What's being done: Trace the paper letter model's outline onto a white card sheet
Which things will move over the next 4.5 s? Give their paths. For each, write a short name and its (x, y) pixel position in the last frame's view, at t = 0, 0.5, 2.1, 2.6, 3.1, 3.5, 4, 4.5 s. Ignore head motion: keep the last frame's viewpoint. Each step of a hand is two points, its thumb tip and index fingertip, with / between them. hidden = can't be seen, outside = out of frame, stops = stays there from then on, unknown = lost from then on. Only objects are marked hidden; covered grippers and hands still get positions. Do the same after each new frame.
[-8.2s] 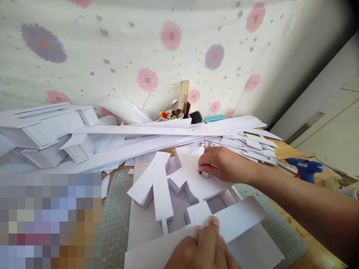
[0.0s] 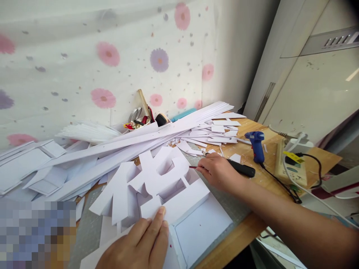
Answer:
white 3D paper letter model: (150, 200) (152, 201) (146, 213) stops
red pencil: (194, 167) (206, 164) (210, 134) (190, 144) (194, 142) (196, 145) (204, 143) (206, 141)
pink pen-shaped tool: hidden hidden hidden hidden (219, 261) (227, 258) (228, 260) (230, 263)
left hand: (170, 247)/(176, 219) outside/(169, 228) unknown
right hand: (198, 167)/(201, 173) (214, 161)/(213, 166) (219, 146)/(220, 137) (205, 154)/(204, 145) (204, 154)/(204, 146) (206, 154)/(206, 147) (211, 153)/(212, 145) (212, 151)/(214, 144)

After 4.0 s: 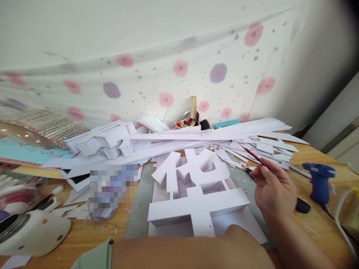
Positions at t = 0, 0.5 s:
pink pen-shaped tool: (268, 253) (274, 250)
left hand: outside (253, 258)/(247, 253)

